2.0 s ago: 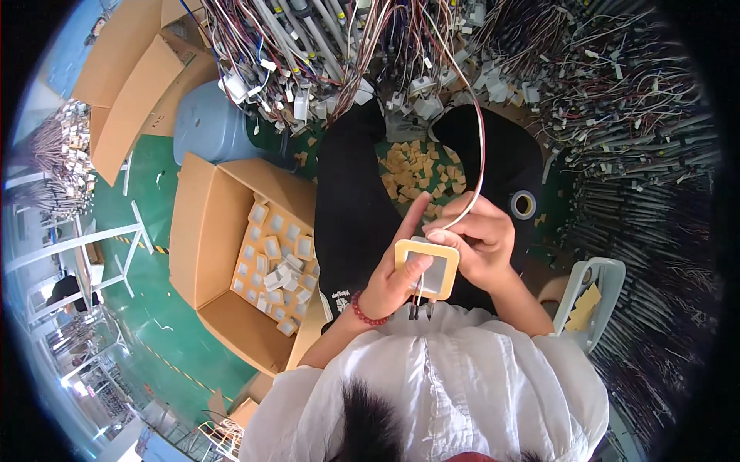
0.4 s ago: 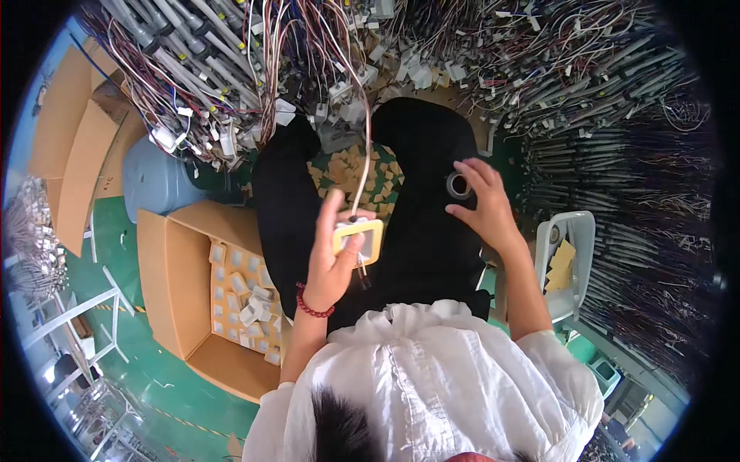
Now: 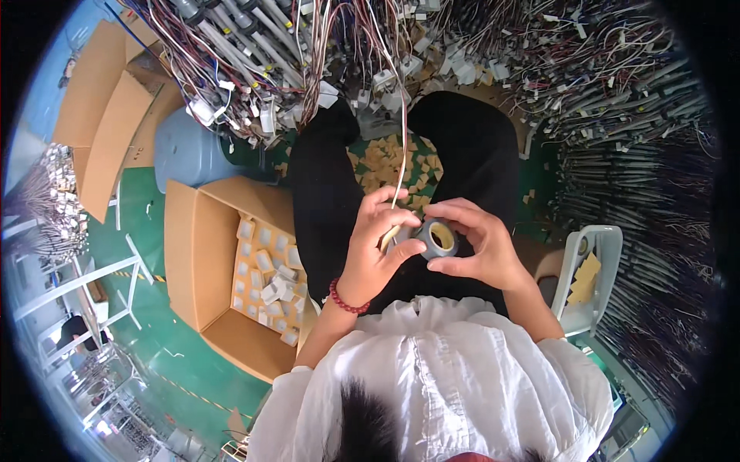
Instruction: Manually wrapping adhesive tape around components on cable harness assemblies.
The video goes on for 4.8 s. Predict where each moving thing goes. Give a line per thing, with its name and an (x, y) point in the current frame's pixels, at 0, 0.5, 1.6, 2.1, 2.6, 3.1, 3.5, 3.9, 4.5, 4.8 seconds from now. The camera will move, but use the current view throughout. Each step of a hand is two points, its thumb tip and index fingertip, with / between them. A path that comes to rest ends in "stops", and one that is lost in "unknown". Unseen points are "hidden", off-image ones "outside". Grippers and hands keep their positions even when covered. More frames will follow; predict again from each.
white housing with yellow rim on a cable: (390, 237) (380, 252) (397, 260) (381, 275) (391, 238) (382, 232) (386, 261) (370, 261) (381, 229) (382, 247)
grey tape roll: (437, 239) (447, 256) (431, 253) (434, 259) (436, 246) (394, 195) (402, 222) (431, 262) (401, 211) (400, 214)
left hand: (427, 246)/(414, 225) (395, 274)/(374, 195) (396, 260)/(402, 225) (391, 258)/(386, 247) (375, 235)/(370, 237) (367, 231)/(361, 236) (371, 250)/(359, 254) (368, 245)/(359, 244) (379, 234)/(371, 238) (363, 247)/(357, 253)
right hand: (435, 269)/(431, 210) (460, 279)/(438, 230) (449, 280)/(406, 241) (447, 290)/(414, 247) (445, 260)/(414, 238) (423, 212)/(402, 231) (420, 250)/(391, 199) (441, 285)/(408, 249) (414, 172)/(398, 227) (422, 230)/(416, 229)

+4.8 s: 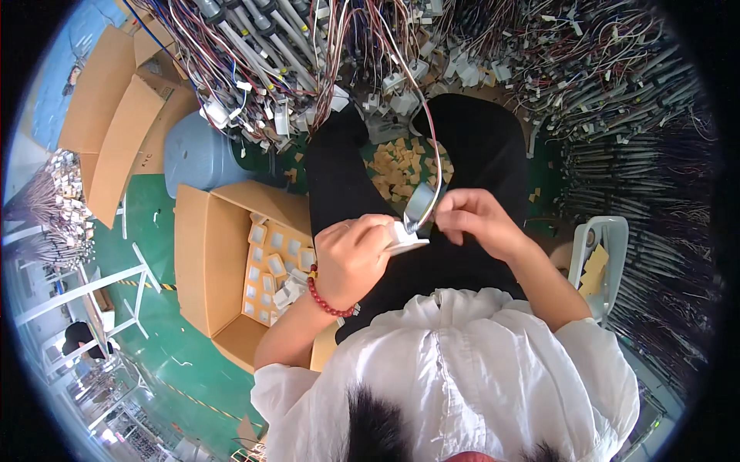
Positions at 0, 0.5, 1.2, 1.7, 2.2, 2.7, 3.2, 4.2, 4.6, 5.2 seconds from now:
white housing with yellow rim on a cable: (404, 238) (404, 263) (409, 272) (409, 261) (407, 243) (432, 174) hidden hidden hidden hidden
grey tape roll: (421, 203) (441, 237) (414, 232) (446, 231) hidden hidden hidden (511, 194) stops
red and white wire lead: hidden hidden hidden hidden hidden hidden hidden hidden (305, 122) (390, 189)
left hand: (385, 239)/(379, 243) (395, 257)/(380, 259) (398, 260)/(385, 264) (398, 251)/(388, 255) (390, 237)/(405, 228) (426, 180)/(419, 150) (344, 138)/(341, 130) (305, 121)/(302, 116) (293, 153)/(294, 147) (362, 236)/(370, 234)
right hand: (441, 220)/(435, 220) (455, 265)/(423, 227) (441, 262)/(393, 214) (447, 206)/(429, 205) (431, 233)/(428, 236) (503, 192)/(499, 185) (502, 198)/(498, 179) (324, 94)/(323, 90) (337, 78)/(326, 91) (393, 125)/(391, 152)

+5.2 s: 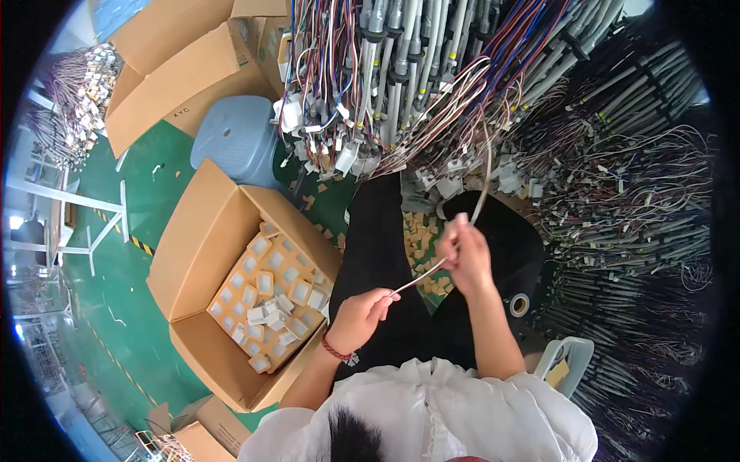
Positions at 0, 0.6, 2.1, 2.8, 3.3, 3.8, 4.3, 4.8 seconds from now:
red and white wire lead: (434, 269) (451, 272) (510, 304) (508, 289) (496, 277) (477, 257) (442, 275) (444, 281)
white housing with yellow rim: hidden hidden (406, 316) (405, 316) (417, 304) (427, 294) (477, 243) (466, 250)
left hand: (390, 299)/(396, 299) (391, 296)/(395, 303) (407, 344)/(411, 284) (418, 333)/(411, 305) (415, 308)/(423, 300) (418, 304)/(417, 298) (407, 300)/(413, 299) (416, 311)/(425, 305)
right hand: (461, 217)/(448, 239) (411, 286)/(405, 285) (440, 316)/(447, 312) (442, 315)/(440, 308) (439, 298)/(430, 296) (432, 300)/(429, 271) (493, 252)/(499, 240) (441, 297)/(432, 290)

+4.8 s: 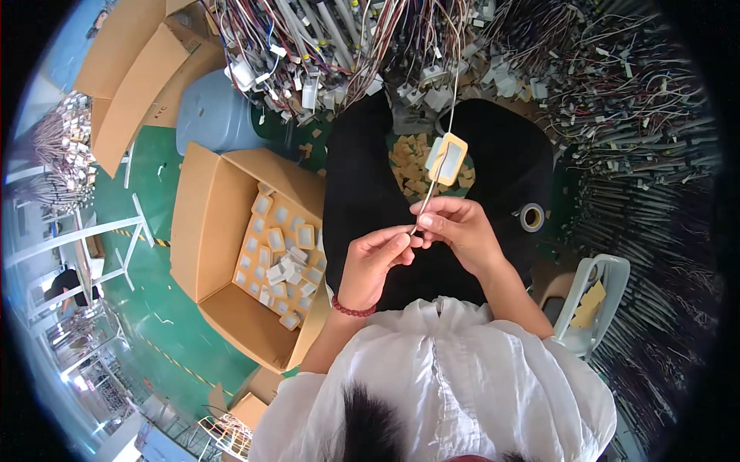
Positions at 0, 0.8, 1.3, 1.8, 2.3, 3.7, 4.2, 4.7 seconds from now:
red and white wire lead: (428, 198) (436, 211) (443, 208) (397, 230) (400, 237) (438, 197) (427, 209) (458, 207)
white housing with yellow rim: (446, 158) (459, 167) (467, 166) (418, 161) (441, 166) (466, 162) (452, 161) (477, 162)
left hand: (402, 237)/(414, 229) (349, 211)/(427, 196) (406, 233)/(434, 203) (372, 261)/(397, 223) (369, 273)/(399, 231) (419, 220)/(422, 227) (420, 222)/(430, 221) (443, 234)/(450, 228)
right hand: (425, 217)/(415, 211) (424, 230)/(424, 227) (418, 231)/(421, 227) (419, 223)/(401, 210) (422, 228)/(411, 220) (587, 289)/(590, 285) (568, 302)/(573, 300) (486, 253)/(485, 239)

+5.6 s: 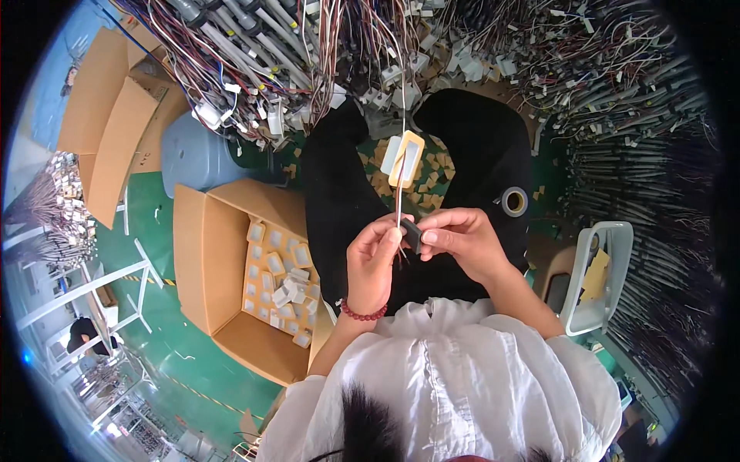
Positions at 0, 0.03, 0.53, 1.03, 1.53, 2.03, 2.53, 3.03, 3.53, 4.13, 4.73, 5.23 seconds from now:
red and white wire lead: (399, 208) (399, 208) (403, 206) (399, 207) (395, 208) (394, 200) (396, 202) (399, 198) (400, 194) (420, 191) (425, 192) (433, 199)
white housing with yellow rim: (404, 158) (406, 158) (412, 158) (409, 158) (410, 158) (396, 155) (406, 156) (407, 153) (412, 152) (412, 144) (425, 141) (416, 169)
dark adhesive foam pad: (410, 234) (411, 235) (414, 235) (408, 234) (416, 223) (409, 219) (410, 223) (393, 205) (397, 208) (416, 218) (426, 221) hidden
left hand: (394, 232)/(405, 228) (394, 232)/(404, 228) (394, 232)/(404, 223) (392, 232)/(404, 225) (395, 233)/(407, 228) (388, 223)/(399, 219) (389, 226)/(398, 222) (398, 225)/(403, 220) (398, 225)/(406, 222) (413, 238)/(420, 234) (421, 245)/(418, 237) (405, 162)/(416, 146)
right hand: (429, 235)/(420, 230) (428, 234)/(420, 230) (428, 233)/(424, 234) (423, 235)/(421, 234) (438, 214)/(438, 218) (436, 217)/(434, 219) (424, 216)/(420, 211) (410, 197)/(405, 203) (413, 204)/(407, 206) (434, 212)/(403, 214) (426, 217)/(418, 215) (443, 210)/(443, 210)

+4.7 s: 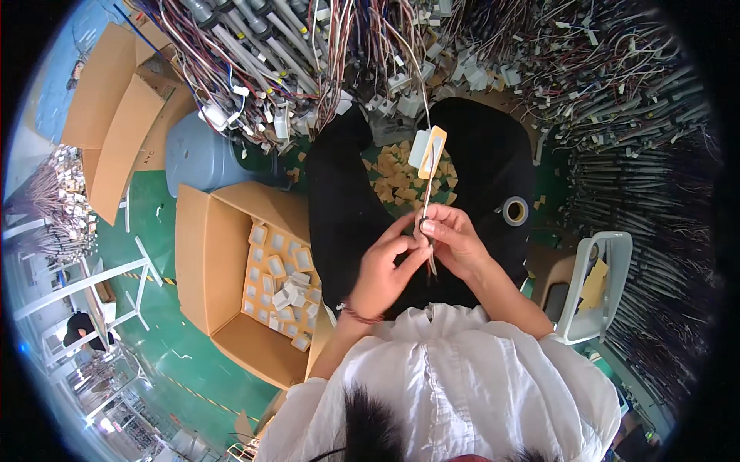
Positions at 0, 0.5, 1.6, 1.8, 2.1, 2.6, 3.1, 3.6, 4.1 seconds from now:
grey tape roll: (515, 211) (515, 211) (515, 211) (515, 211) (515, 211) (515, 211) (478, 232) (444, 254) (441, 253)
red and white wire lead: (427, 201) (434, 208) (421, 221) (435, 220) (457, 211) (415, 190) (423, 181) (426, 190) (448, 223)
white housing with yellow rim: (428, 151) (418, 178) (406, 273) (414, 268) (419, 272) (410, 250) (421, 236) (415, 249) (415, 278)
left hand: (422, 252)/(419, 246) (407, 171)/(418, 156) (409, 271)/(373, 207) (418, 270)/(386, 201) (419, 262)/(399, 209) (377, 237)/(383, 190) (412, 231)/(422, 211) (420, 238)/(419, 234) (420, 284)/(384, 179)
right hand: (428, 226)/(419, 224) (444, 219)/(444, 219) (408, 251)/(401, 243) (418, 258)/(407, 244) (422, 242)/(419, 232) (509, 224)/(508, 182) (475, 253)/(474, 208) (440, 283)/(436, 233) (451, 278)/(425, 233)

